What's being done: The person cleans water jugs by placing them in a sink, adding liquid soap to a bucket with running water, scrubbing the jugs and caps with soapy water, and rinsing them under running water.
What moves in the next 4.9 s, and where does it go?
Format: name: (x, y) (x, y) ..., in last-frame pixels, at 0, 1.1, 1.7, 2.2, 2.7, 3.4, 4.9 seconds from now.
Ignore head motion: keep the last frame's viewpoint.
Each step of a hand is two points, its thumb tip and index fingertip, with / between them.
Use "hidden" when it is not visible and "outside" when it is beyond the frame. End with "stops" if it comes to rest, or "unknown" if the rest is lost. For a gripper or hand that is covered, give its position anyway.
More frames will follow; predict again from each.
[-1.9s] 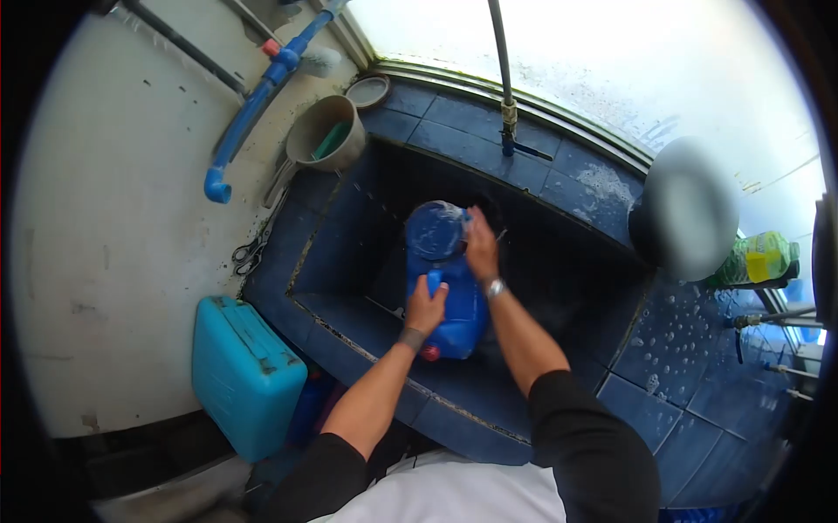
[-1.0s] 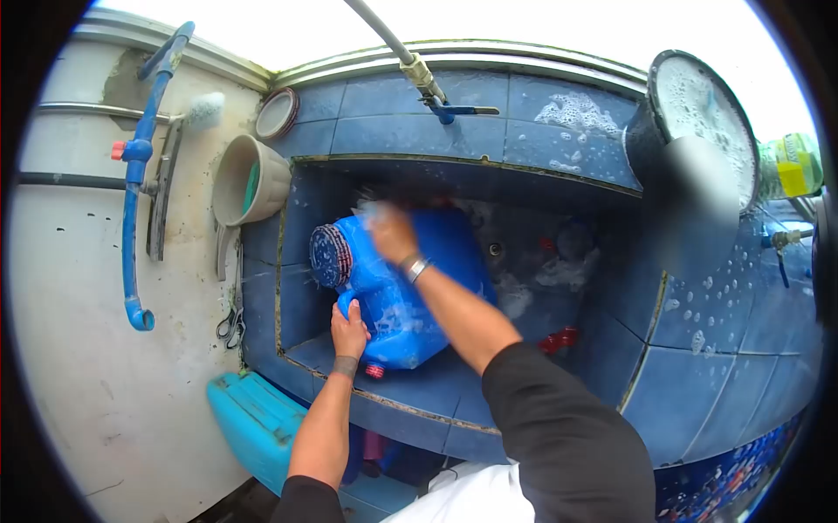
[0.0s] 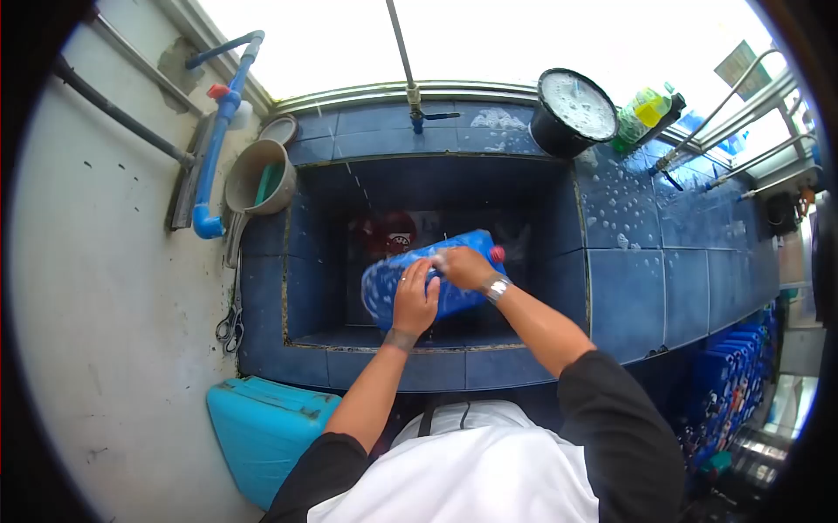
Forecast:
blue plastic water jug: (433, 280) (402, 278) (383, 281) (380, 277) (404, 276) (420, 279) (425, 272)
blue sponge: (440, 261) (465, 228) (391, 250) (417, 280) (436, 121) hidden (503, 207)
large dark blue screw cap: (380, 288) (322, 320) (371, 342) (377, 340) (415, 322) (469, 314) (378, 226)
left hand: (442, 281)/(433, 273) (441, 281)/(422, 298) (333, 244)/(353, 257) (333, 258)/(348, 271) (362, 258)/(371, 269) (406, 287)/(405, 289) (433, 284)/(452, 314)
right hand: (440, 257)/(446, 259) (491, 234)/(481, 215) (419, 241)/(414, 230) (429, 275)/(421, 264) (452, 139)/(450, 113) (401, 269)/(401, 274) (525, 217)/(513, 209)

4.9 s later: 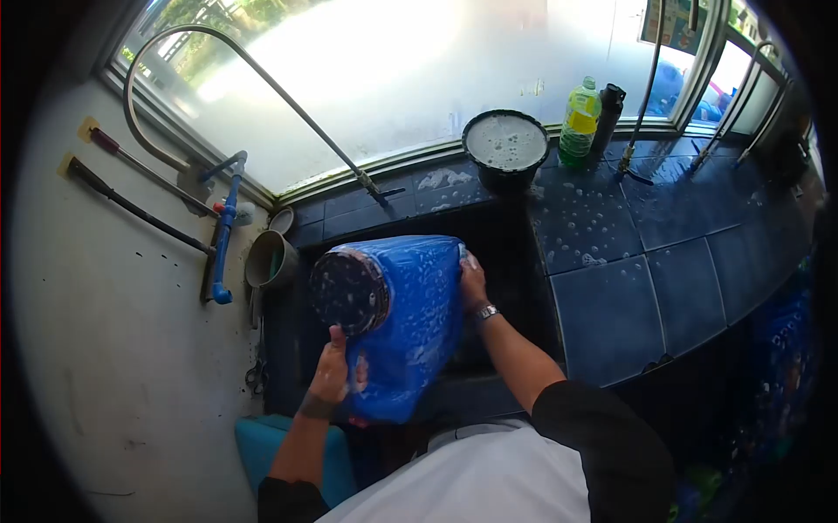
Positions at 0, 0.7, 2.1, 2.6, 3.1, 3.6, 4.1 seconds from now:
blue sponge: (463, 256) (494, 133) stops
large dark blue screw cap: (348, 290) (380, 275) (380, 275) (380, 275) (380, 275) (380, 275) (368, 274)
left hand: (334, 325)/(366, 347) (292, 255)/(286, 242) (335, 311)/(329, 296) (349, 263)/(360, 269) (314, 280)/(325, 272) (320, 285)/(319, 277) (337, 285)/(336, 278)
right hand: (463, 263)/(457, 258) (543, 183)/(532, 179) (321, 265)/(313, 270) (305, 316)/(300, 297) (332, 262)/(320, 262) (322, 270)/(307, 274) (387, 287)/(390, 311)

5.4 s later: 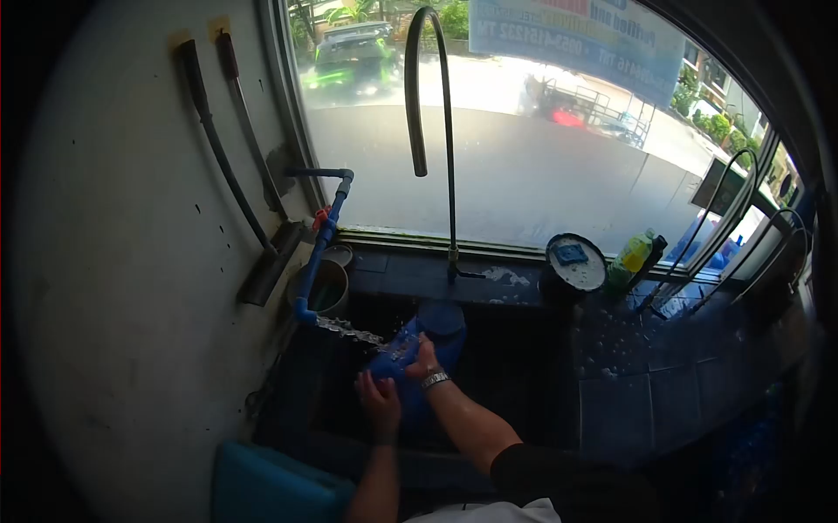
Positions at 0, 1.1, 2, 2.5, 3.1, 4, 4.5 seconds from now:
blue plastic water jug: (416, 362) (460, 400) (478, 412) (479, 414) (477, 412) (488, 410) (488, 410)
large dark blue screw cap: (440, 319) (480, 376) (460, 390) (451, 396) (441, 398) (409, 377) (411, 365)
left hand: (389, 378)/(373, 365) (426, 359)/(422, 357) (438, 423)/(466, 395) (470, 409)/(446, 381) (449, 400)/(443, 376) (412, 375)/(400, 359) (423, 404)/(424, 378)
right hand: (413, 328)/(393, 333) (496, 410)/(497, 409) (484, 413)/(492, 404) (486, 415)/(495, 406) (487, 413)/(494, 404) (424, 366)/(424, 362) (423, 359)/(421, 360)

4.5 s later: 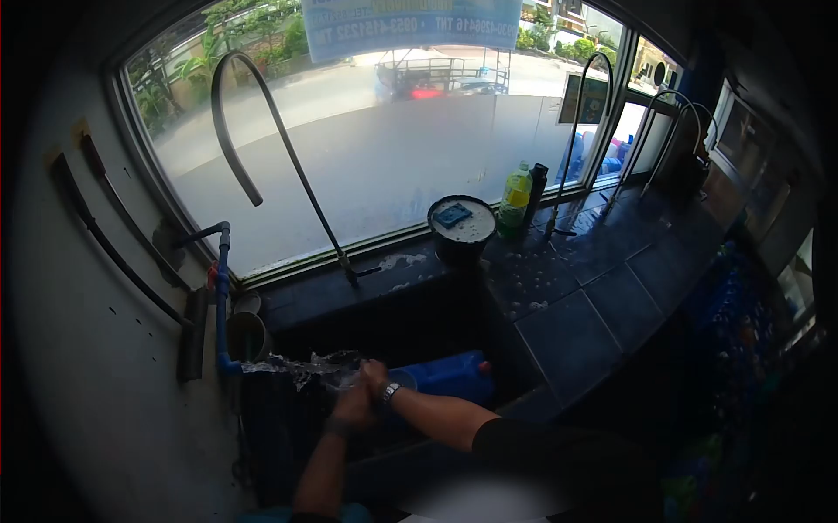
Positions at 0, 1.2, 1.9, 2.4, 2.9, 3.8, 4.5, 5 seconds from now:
large dark blue screw cap: (351, 375) (334, 375) (342, 381) (445, 353) (666, 294) (363, 384) (358, 380) (480, 320)
left hand: (374, 405)/(364, 382) (324, 376)/(318, 370) (335, 397)/(332, 394) (399, 441)/(400, 438) outside (411, 461)/(408, 456) (350, 393)/(338, 386) (366, 430)/(371, 423)
right hand: (359, 366)/(358, 368) (345, 365)/(346, 368) (354, 368)/(353, 363) (460, 346)/(453, 337) (669, 288)/(667, 285) (372, 369)/(371, 368) (369, 364)/(365, 364) (494, 316)/(489, 312)

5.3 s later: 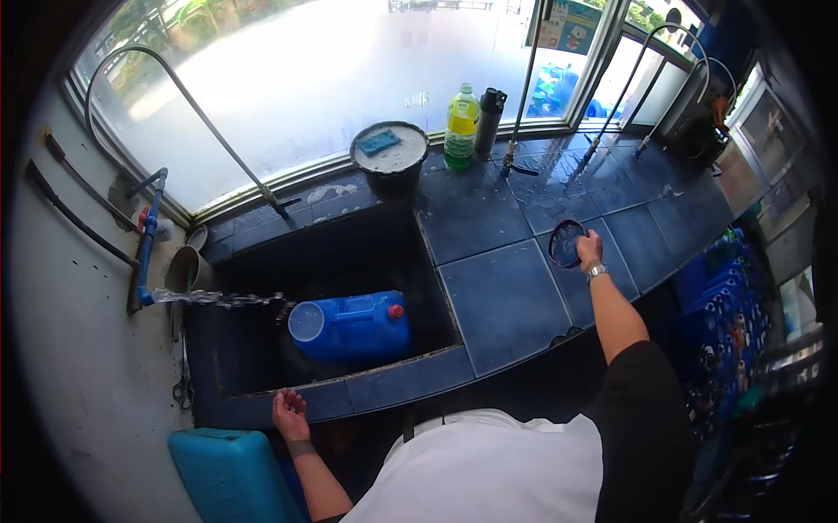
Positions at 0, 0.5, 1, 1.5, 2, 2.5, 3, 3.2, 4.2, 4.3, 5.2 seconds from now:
blue plastic water jug: (351, 328) (351, 328) (351, 328) (351, 328) (351, 328) (351, 328) (351, 328) (366, 334) (368, 320) stops
large dark blue screw cap: (568, 245) (319, 266) (259, 311) (326, 267) (467, 214) (530, 255) (581, 262) stops
translucent inner plug lid: (306, 322) (306, 322) (306, 322) (306, 322) (306, 322) (306, 322) (317, 334) (319, 340) (261, 304) (252, 293) (247, 311)
left hand: (278, 391)/(283, 385) (238, 298)/(239, 293) (252, 314)/(250, 307) (257, 310)/(261, 306) (261, 296)/(262, 295) (243, 298)/(246, 294) (338, 336)/(332, 340) (330, 340)/(330, 344) (260, 319)/(253, 296) (256, 309)/(248, 288) (245, 317)/(252, 311)
right hand: (573, 235)/(572, 230) (332, 260)/(330, 251) (270, 299)/(267, 302) (335, 265)/(331, 261) (468, 222)/(471, 214) (536, 260)/(532, 252) (509, 251)/(514, 240) (371, 325)/(366, 310) (259, 294)/(255, 296) (251, 286)/(249, 289) (238, 301)/(240, 298)

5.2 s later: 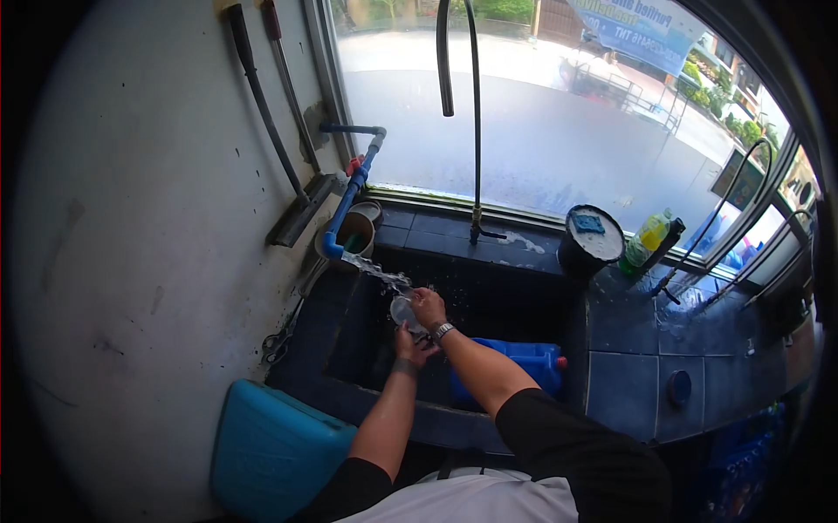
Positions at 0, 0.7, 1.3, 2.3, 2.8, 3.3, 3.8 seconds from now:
blue plastic water jug: (511, 371) (511, 371) (497, 369) (469, 356) stops
translucent inner plug lid: (409, 311) (699, 386) (682, 386) stops
left hand: (411, 318)/(418, 315) (440, 305)/(444, 308) (443, 318)/(447, 319) (449, 393)/(441, 395) (451, 397)/(445, 397) (451, 353)/(455, 355) (419, 286)/(422, 285)
right hand: (413, 300)/(415, 298) (694, 397)/(699, 396) (499, 360)/(500, 344) (516, 386)/(521, 368) (569, 426)/(567, 421) (553, 420)/(553, 417) (424, 289)/(414, 290)

